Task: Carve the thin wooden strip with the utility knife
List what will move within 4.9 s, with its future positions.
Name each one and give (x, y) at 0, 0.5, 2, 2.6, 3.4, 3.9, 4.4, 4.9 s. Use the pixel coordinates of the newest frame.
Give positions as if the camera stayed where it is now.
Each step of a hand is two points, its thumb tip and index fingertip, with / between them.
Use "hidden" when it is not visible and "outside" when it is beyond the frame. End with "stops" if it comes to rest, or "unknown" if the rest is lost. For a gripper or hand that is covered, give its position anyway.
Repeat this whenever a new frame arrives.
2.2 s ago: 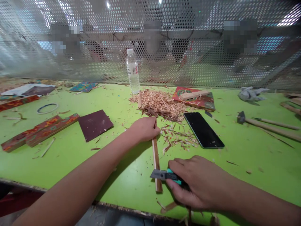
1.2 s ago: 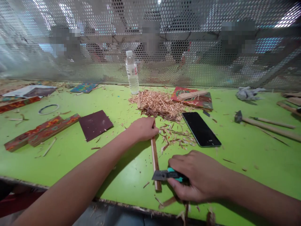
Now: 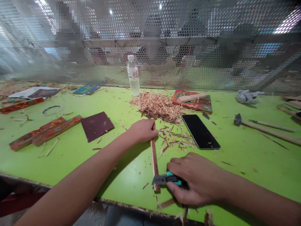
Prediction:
teal and black utility knife: (171, 179) (174, 192) (172, 150) (172, 162) (172, 154) (174, 173) (173, 159) (175, 171)
thin wooden strip: (154, 159) (154, 160) (156, 166) (158, 176) (164, 175) (163, 173) (163, 175) (163, 177)
left hand: (154, 131)/(153, 132) (154, 131)/(152, 132) (166, 133)/(157, 136) (171, 139)/(161, 141) (172, 140)/(161, 146) (170, 140)/(161, 146) (170, 142)/(160, 146) (168, 140)/(159, 146)
right hand: (171, 185)/(176, 182) (176, 202)/(179, 190) (169, 153)/(174, 154) (169, 167)/(176, 166) (168, 156)/(176, 159) (173, 176)/(184, 175) (169, 162)/(179, 165) (174, 177)/(186, 175)

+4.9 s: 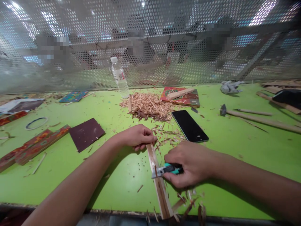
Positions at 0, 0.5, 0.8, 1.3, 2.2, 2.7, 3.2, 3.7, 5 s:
teal and black utility knife: (168, 169) (171, 184) (168, 177) (166, 161) (168, 175) (165, 150) (161, 151) (167, 167) (166, 142)
thin wooden strip: (158, 177) (157, 176) (155, 174) (154, 164) (150, 157) stops
left hand: (159, 140)/(152, 147) (158, 140)/(152, 147) (158, 140)/(151, 146) (155, 128)/(147, 139) (150, 125)/(143, 136) stops
right hand: (168, 176)/(179, 171) (174, 191)/(184, 184) (167, 184)/(179, 179) (160, 165)/(170, 164) (165, 184)/(176, 177) (157, 156)/(169, 155) (154, 154)/(167, 156) (162, 174)/(175, 170) (162, 149)/(156, 137)

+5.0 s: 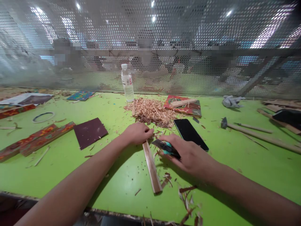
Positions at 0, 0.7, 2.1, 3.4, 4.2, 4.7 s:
teal and black utility knife: (167, 148) (164, 151) (166, 181) (167, 166) (164, 157) (166, 165)
right hand: (163, 154)/(158, 141) (161, 154)/(160, 152) (167, 186)/(174, 182) (166, 171)/(176, 171) (160, 162)/(169, 163) (162, 170)/(173, 172)

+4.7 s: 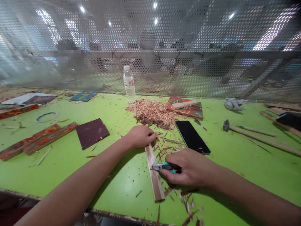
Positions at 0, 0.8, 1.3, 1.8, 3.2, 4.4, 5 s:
teal and black utility knife: (167, 167) (168, 166) (166, 164) (167, 166) (169, 182) (166, 166) (164, 167)
right hand: (163, 172)/(175, 174) (164, 172)/(174, 174) (162, 167)/(173, 170) (165, 171)/(177, 174) (165, 189)/(179, 187) (161, 171)/(175, 174) (159, 171)/(172, 174)

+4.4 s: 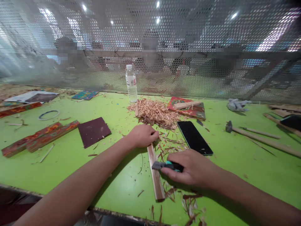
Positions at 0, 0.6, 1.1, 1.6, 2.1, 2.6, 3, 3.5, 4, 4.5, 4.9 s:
teal and black utility knife: (168, 166) (166, 167) (171, 192) (166, 165) (171, 177) (175, 191) (171, 173) (172, 185) (175, 192) (171, 187) (172, 184)
right hand: (163, 171)/(177, 174) (161, 171)/(174, 174) (169, 198)/(182, 191) (162, 168)/(175, 171) (167, 183)/(180, 183) (176, 200)/(188, 193) (166, 177)/(180, 179) (170, 192)/(185, 190) (174, 200)/(189, 194) (171, 199)/(184, 194) (169, 194)/(186, 190)

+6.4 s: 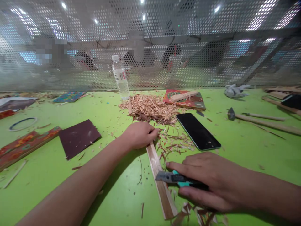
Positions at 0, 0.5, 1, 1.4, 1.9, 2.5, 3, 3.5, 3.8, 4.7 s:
teal and black utility knife: (178, 179) (185, 192) (198, 218) (189, 192) (191, 199) outside (179, 169) (173, 168) (175, 172) (185, 192)
thin wooden strip: (159, 175) (159, 175) (160, 170) (160, 172) (158, 170) (159, 170) (160, 175) (163, 179) stops
right hand: (181, 189)/(166, 172) (189, 203)/(181, 195) (209, 223)/(198, 220) (192, 197)/(185, 195) (195, 206)/(183, 199) outside/(190, 217) (181, 174)/(174, 168) (170, 173)/(177, 173) (171, 177)/(180, 178) (183, 196)/(189, 196)

